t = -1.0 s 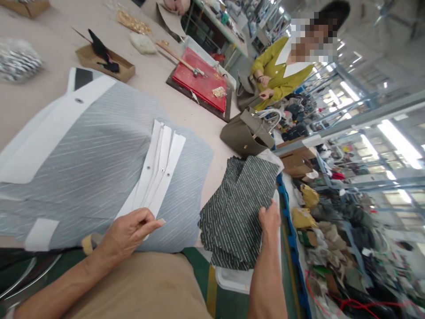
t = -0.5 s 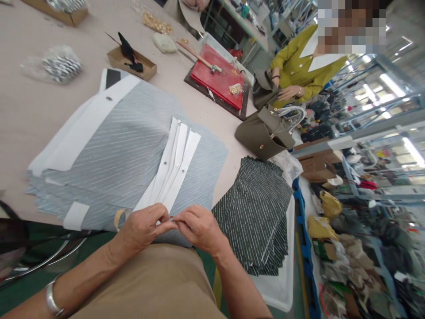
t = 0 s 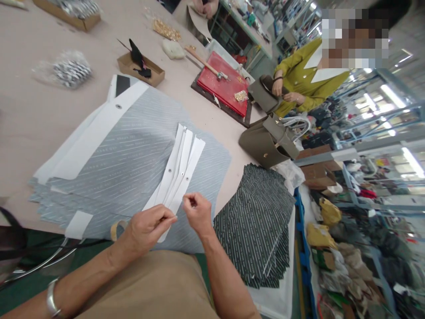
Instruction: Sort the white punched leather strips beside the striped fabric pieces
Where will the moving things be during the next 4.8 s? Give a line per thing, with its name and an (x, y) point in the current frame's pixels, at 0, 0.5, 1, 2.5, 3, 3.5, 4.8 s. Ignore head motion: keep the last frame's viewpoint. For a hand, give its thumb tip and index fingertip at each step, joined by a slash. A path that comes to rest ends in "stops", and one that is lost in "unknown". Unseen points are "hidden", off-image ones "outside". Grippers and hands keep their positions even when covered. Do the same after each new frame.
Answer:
thin roll of tape: (120, 231) (110, 236) (106, 236) (134, 222) (130, 221) (130, 220) (131, 233)
striped fabric piece with white strip: hidden hidden hidden (200, 192) (200, 192) (200, 192) (267, 224)
left hand: (174, 219)/(172, 225) (168, 213)/(166, 221) (166, 217)/(164, 223) (181, 229)/(177, 227) (173, 216)/(170, 222) (167, 211)/(164, 219) (185, 228)/(175, 236)
right hand: (187, 199)/(184, 199) (186, 177)/(187, 177) (187, 169)/(199, 166) (184, 230)/(182, 231) (194, 182)/(192, 184) unknown

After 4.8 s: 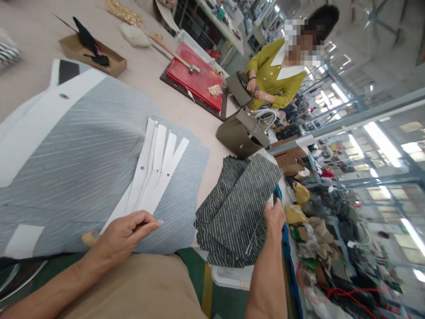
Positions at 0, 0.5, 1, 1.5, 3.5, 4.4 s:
thin roll of tape: (92, 238) (88, 234) (86, 224) (92, 218) (148, 235) (101, 231)
striped fabric piece with white strip: (246, 209) (234, 208) (234, 208) (234, 208) hidden hidden
striped fabric piece with white strip: (174, 195) (174, 195) (174, 195) (174, 195) (214, 195) (230, 205)
left hand: (159, 223)/(149, 233) (156, 228)/(141, 235) (149, 218)/(135, 227) (145, 213)/(143, 217) (146, 220)/(132, 234) (152, 221)/(148, 219)
right hand: (265, 201)/(269, 197) (159, 227)/(150, 226) (156, 219)/(144, 215) (152, 212)/(146, 213) (223, 190)/(221, 185) (156, 220)/(152, 222)

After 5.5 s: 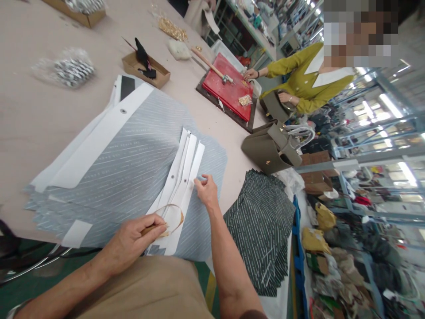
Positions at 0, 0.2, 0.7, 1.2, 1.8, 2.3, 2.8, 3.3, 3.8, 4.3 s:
thin roll of tape: (163, 221) (163, 223) (164, 221) (166, 222) (145, 231) (138, 227) (135, 226) (137, 235) (155, 231) (158, 229)
striped fabric piece with white strip: (199, 199) (199, 199) (227, 216) (259, 232) (259, 232) (259, 232) (259, 232) (259, 232) hidden hidden
striped fabric piece with white strip: hidden hidden (199, 198) (199, 198) (199, 198) (199, 198) (199, 198) (195, 205) (243, 224) (259, 232)
left hand: (167, 226)/(162, 236) (171, 231)/(165, 240) (174, 239)/(163, 250) (192, 245)/(177, 247) (178, 231)/(180, 228) (172, 224)/(169, 231) (169, 224)/(166, 233) (171, 235)/(166, 245) (183, 239)/(171, 250) (195, 252)/(178, 251)
right hand: (193, 181)/(200, 175) (188, 181)/(195, 168) (242, 200)/(246, 190) (251, 224)/(249, 217) (186, 231)/(180, 232) (188, 181)/(187, 181) (188, 176)/(193, 176) (189, 175)/(189, 175) (270, 211)/(265, 210) (209, 243)/(205, 231)

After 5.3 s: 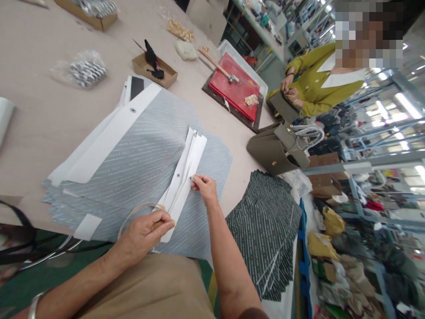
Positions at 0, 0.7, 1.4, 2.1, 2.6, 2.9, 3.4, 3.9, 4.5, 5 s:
thin roll of tape: (141, 222) (132, 230) (135, 236) (150, 240) (170, 235) (165, 242) (141, 242) (138, 225) (133, 224) (134, 233)
striped fabric piece with white strip: (201, 198) (204, 202) (203, 209) (217, 209) (260, 238) (263, 236) stops
left hand: (173, 224)/(170, 232) (166, 228)/(162, 237) (169, 238)/(165, 245) (181, 245)/(175, 250) (199, 252)/(186, 256) (199, 255)/(184, 256) (179, 237)/(176, 244) (171, 226)/(168, 234) (165, 228)/(164, 233) (172, 238)/(170, 243)
right hand: (194, 177)/(193, 178) (198, 177)/(202, 176) (199, 177)/(206, 169) (224, 189)/(226, 174) (288, 233)/(287, 224) (207, 258)/(200, 252) (186, 239)/(181, 239) (196, 183)/(195, 184) (190, 185)/(196, 177) (205, 192)/(207, 177)

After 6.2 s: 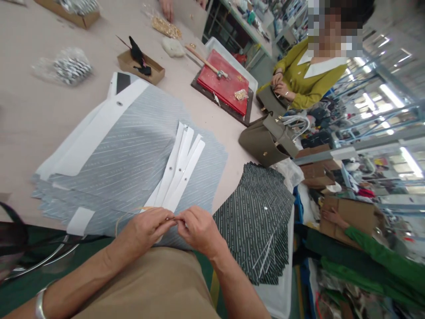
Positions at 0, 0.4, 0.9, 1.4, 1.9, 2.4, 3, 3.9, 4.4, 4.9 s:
thin roll of tape: (136, 223) (130, 213) (126, 213) (128, 218) (142, 220) (151, 219) (154, 219) (132, 224) (128, 217) (133, 223)
striped fabric piece with white strip: (196, 186) (196, 186) (196, 186) (196, 186) (194, 197) (204, 196) (260, 216) (255, 214) stops
left hand: (175, 220)/(171, 223) (166, 214)/(165, 221) (160, 213)/(158, 221) (163, 220)/(161, 228) (174, 227)/(170, 234) (180, 230)/(175, 238) (191, 239)/(175, 240) (173, 221)/(172, 228) (162, 212)/(159, 221) (170, 221)/(167, 229)
right hand: (179, 221)/(175, 222) (189, 179)/(187, 180) (186, 178)/(194, 175) (185, 185)/(192, 170) (189, 187)/(192, 177) (207, 189)/(203, 183) (257, 213)/(261, 205) (187, 194)/(184, 194) (185, 177)/(189, 172) (176, 185)/(192, 172)

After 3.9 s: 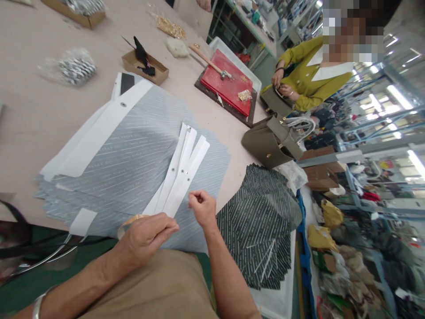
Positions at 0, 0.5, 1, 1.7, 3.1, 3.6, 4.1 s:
thin roll of tape: (134, 228) (130, 220) (136, 225) hidden (137, 217) (137, 220) (143, 219)
striped fabric piece with white strip: (198, 193) (198, 193) (197, 194) (243, 215) (253, 216) stops
left hand: (175, 225)/(174, 232) (165, 215)/(162, 224) (172, 224)/(169, 232) unknown
right hand: (190, 196)/(187, 196) (187, 179)/(191, 174) (179, 187)/(194, 174) (261, 209)/(260, 199) (179, 217)/(174, 217) (186, 186)/(184, 187) (185, 172)/(190, 170)

